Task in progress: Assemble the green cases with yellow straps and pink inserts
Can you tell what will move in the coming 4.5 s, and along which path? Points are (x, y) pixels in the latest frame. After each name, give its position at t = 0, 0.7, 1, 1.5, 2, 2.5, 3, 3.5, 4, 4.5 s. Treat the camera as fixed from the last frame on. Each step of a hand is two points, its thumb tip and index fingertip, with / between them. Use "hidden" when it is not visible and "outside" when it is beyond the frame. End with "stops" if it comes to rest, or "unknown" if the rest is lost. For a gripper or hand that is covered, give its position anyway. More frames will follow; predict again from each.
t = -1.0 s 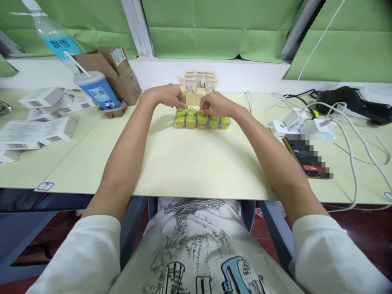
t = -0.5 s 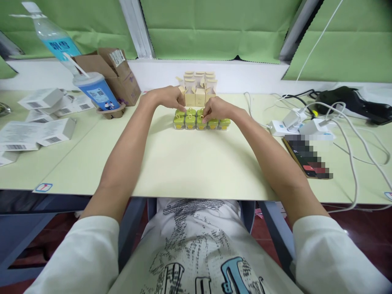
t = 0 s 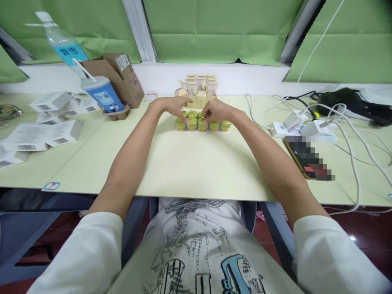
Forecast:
left hand: (187, 123)/(194, 103) (171, 96)/(182, 105) (175, 100)/(185, 107) (177, 98)/(188, 108) (182, 100)/(188, 108) (191, 114)/(181, 102) (195, 132)/(184, 107) (198, 130)/(183, 106) (197, 132)/(183, 106) (172, 105)/(180, 105)
right hand: (200, 124)/(206, 118) (231, 97)/(221, 102) (226, 99)/(216, 108) (225, 101)/(216, 111) (227, 96)/(214, 114) (230, 101)/(219, 105) (208, 130)/(222, 106) (207, 128)/(223, 105) (207, 128)/(223, 104) (226, 111)/(228, 105)

